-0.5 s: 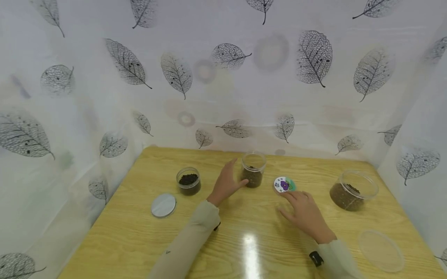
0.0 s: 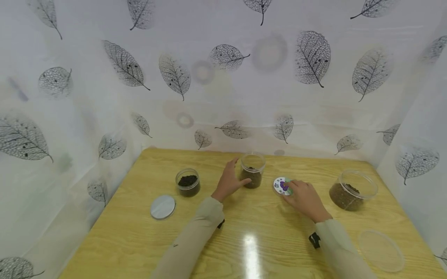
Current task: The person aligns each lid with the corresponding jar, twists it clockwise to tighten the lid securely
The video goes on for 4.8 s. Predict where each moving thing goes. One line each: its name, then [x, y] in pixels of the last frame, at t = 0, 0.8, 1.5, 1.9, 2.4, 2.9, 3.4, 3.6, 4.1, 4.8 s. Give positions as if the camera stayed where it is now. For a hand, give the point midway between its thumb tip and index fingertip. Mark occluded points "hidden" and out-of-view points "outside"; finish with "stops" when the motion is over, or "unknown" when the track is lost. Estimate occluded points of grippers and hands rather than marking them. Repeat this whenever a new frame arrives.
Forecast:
tall clear jar of dark tea leaves: [252, 172] [252, 172] [251, 172] [251, 173] [251, 172] [251, 175] [255, 184] [254, 189] [251, 196] [252, 202]
white lid with purple flower label: [284, 186] [282, 185] [282, 187] [281, 187] [282, 187] [284, 191] [288, 199] [290, 202] [292, 205] [289, 206]
left hand: [244, 169] [249, 168] [250, 170] [251, 171] [252, 171] [251, 175] [254, 187] [253, 192] [249, 199] [249, 206]
right hand: [284, 192] [277, 184] [276, 187] [276, 187] [277, 186] [280, 190] [283, 198] [284, 200] [285, 204] [283, 205]

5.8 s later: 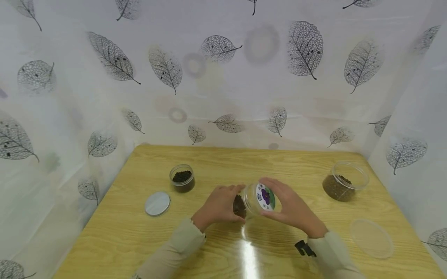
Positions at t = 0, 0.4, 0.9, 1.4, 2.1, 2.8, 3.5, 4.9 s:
right hand: [260, 197] [256, 200] [256, 202] [256, 203] [257, 205] [258, 207] stops

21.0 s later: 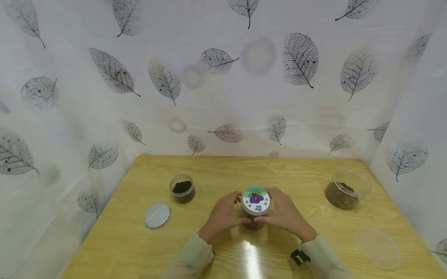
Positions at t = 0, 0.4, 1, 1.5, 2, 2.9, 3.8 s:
tall clear jar of dark tea leaves: [254, 213] [255, 201] [260, 179] [261, 174] stops
white lid with purple flower label: [256, 200] [256, 187] [262, 165] [262, 160] stops
left hand: [247, 209] [248, 197] [253, 175] [255, 170] [253, 170] [238, 186] [199, 202]
right hand: [258, 206] [261, 197] [265, 175] [267, 171] [265, 171] [271, 189] [231, 192]

